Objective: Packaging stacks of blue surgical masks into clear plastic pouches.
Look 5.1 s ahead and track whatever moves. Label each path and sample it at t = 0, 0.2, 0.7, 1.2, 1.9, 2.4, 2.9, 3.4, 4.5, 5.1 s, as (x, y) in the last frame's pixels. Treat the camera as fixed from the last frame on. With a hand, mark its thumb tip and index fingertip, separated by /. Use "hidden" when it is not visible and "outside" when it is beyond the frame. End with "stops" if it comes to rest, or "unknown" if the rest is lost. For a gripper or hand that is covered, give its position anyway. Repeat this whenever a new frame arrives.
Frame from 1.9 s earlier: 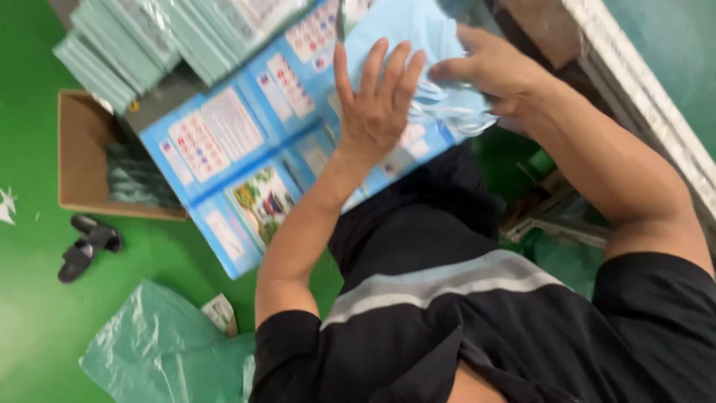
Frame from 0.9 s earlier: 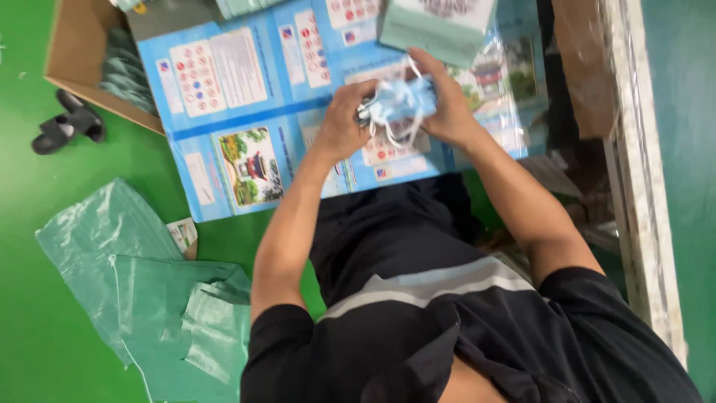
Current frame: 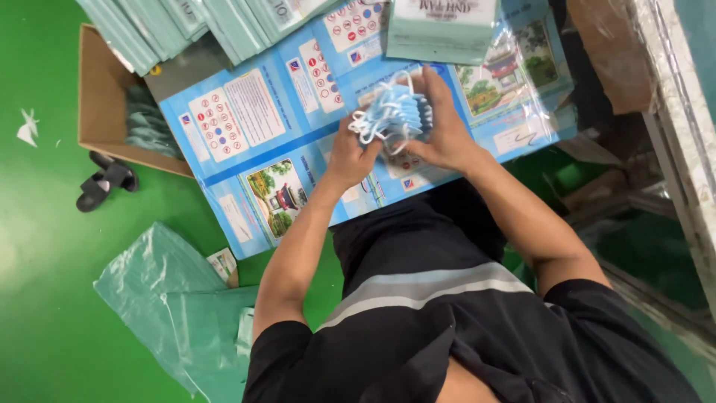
stack of blue masks: (397, 112) (390, 114) (341, 61) (408, 68) (430, 88) (413, 109) (430, 104) (460, 94) (442, 166) (444, 163)
clear and green plastic pouch: (442, 22) (442, 22) (429, 27) (450, 26) (413, 29) (400, 45) (497, 9) (465, 86) (443, 157) (446, 155)
left hand: (377, 140)/(376, 116) (378, 140)/(378, 119) (327, 83)/(333, 60) (389, 80)/(394, 69) (407, 94)/(413, 82) (392, 100)/(393, 93) (415, 126)/(417, 116) (406, 121)/(416, 112) (430, 151)/(424, 141) (429, 147)/(423, 143)
right hand: (392, 146)/(417, 76) (389, 151)/(409, 89) (442, 59)/(441, 43) (437, 71)/(430, 56) (429, 75)/(428, 62) (426, 92)/(453, 59) (462, 67)/(471, 24) (430, 142)/(426, 124) (452, 148)/(455, 139) (457, 144)/(458, 134)

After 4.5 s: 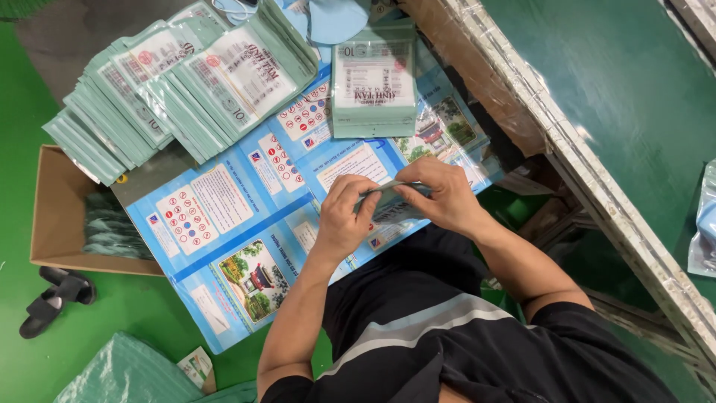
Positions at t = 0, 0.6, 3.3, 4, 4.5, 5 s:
stack of blue masks: (392, 204) (393, 201) (660, 123) stops
clear and green plastic pouch: (392, 197) (393, 194) (658, 117) stops
stack of blue masks: hidden hidden hidden (369, 164) (363, 164) (349, 142)
left hand: (381, 195)/(375, 187) (379, 191)/(374, 189) (429, 200)/(417, 160) (362, 193)/(349, 145) (366, 181)/(343, 148) (339, 164)/(335, 157)

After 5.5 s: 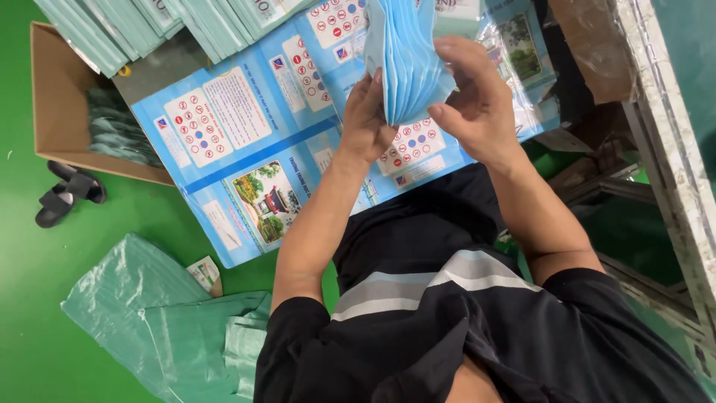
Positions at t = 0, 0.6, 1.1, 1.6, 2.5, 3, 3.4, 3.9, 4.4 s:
stack of blue masks: (405, 62) (410, 63) (369, 68) (357, 106) (384, 106) (392, 108) (355, 76) (399, 61) (408, 80)
clear and green plastic pouch: (453, 13) (453, 13) (453, 13) (453, 13) (453, 13) (453, 13) (453, 13) outside outside
left hand: (376, 72)/(395, 56) (381, 75)/(401, 62) (351, 89)/(348, 66) (346, 124)/(332, 90) (375, 126)/(345, 84) (393, 130)/(367, 86) (356, 95)/(339, 81) (361, 71)/(361, 45) (392, 66)/(380, 76)

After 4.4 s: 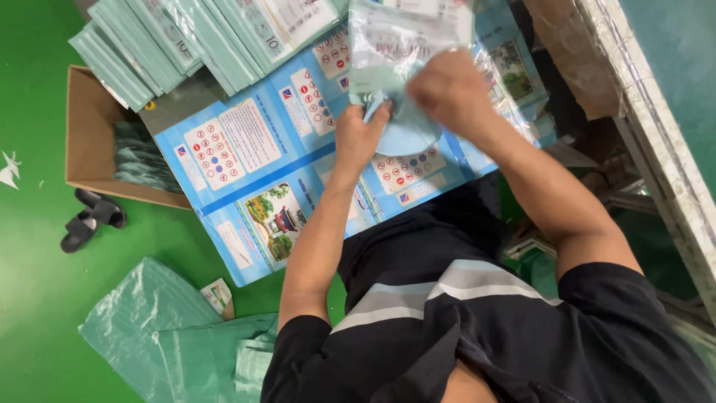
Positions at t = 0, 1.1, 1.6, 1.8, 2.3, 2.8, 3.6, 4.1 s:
stack of blue masks: (405, 118) (419, 93) (431, 152) (419, 157) (419, 177) (420, 184) (428, 185) (428, 184)
clear and green plastic pouch: (403, 50) (415, 80) (416, 153) (392, 164) (387, 184) (392, 194) (405, 193) (409, 190)
left hand: (390, 106)/(379, 114) (360, 131)/(383, 116) (418, 171)/(411, 157) (413, 169)/(392, 130) (408, 170)/(402, 163) (409, 182)/(406, 173) (419, 178)/(412, 173) (417, 174)/(408, 172)
right hand: (417, 90)/(421, 86) (402, 147)/(398, 130) (442, 145)/(459, 112) (445, 149)/(452, 138) (428, 169)/(431, 158) (426, 183)/(431, 168) (424, 185)/(435, 164) (431, 175)/(436, 169)

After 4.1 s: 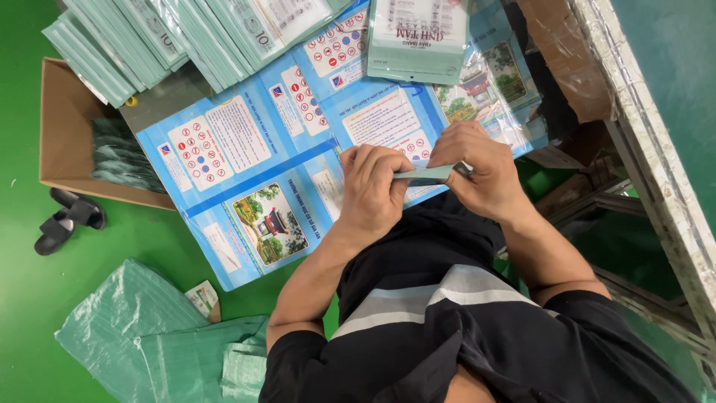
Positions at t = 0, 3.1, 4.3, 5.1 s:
stack of blue masks: hidden hidden (387, 145) (363, 123)
left hand: (413, 170)/(405, 167) (501, 79)/(524, 67) (401, 175)/(369, 124) (335, 130)/(351, 120)
right hand: (428, 170)/(433, 164) outside (385, 184)/(400, 95) (388, 154)/(391, 103)

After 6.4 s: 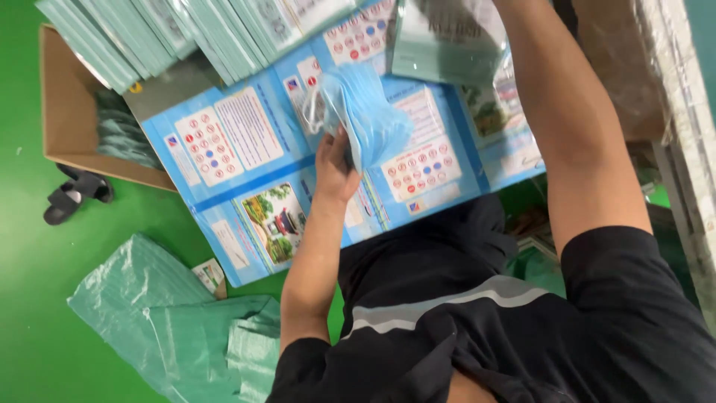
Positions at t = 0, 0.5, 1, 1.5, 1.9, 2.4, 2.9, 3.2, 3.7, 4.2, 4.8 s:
stack of blue masks: (364, 112) (362, 107) (388, 113) (363, 98) (406, 78) (423, 106) (420, 135) (434, 151) (424, 158) (428, 133) (479, 55)
clear and green plastic pouch: (445, 39) (445, 39) (445, 39) (445, 39) (441, 40) (418, 64) (413, 115) (447, 119) (454, 117) (497, 97) (529, 88)
left hand: (340, 129)/(354, 121) (353, 116)/(344, 108) (378, 140)/(356, 115) (354, 124)/(336, 103) (374, 99)/(376, 77) (402, 98)/(401, 89) (407, 117)/(402, 102) (426, 136)/(410, 124) (409, 135)/(405, 111) (408, 119)/(402, 98) (405, 97)/(423, 89)

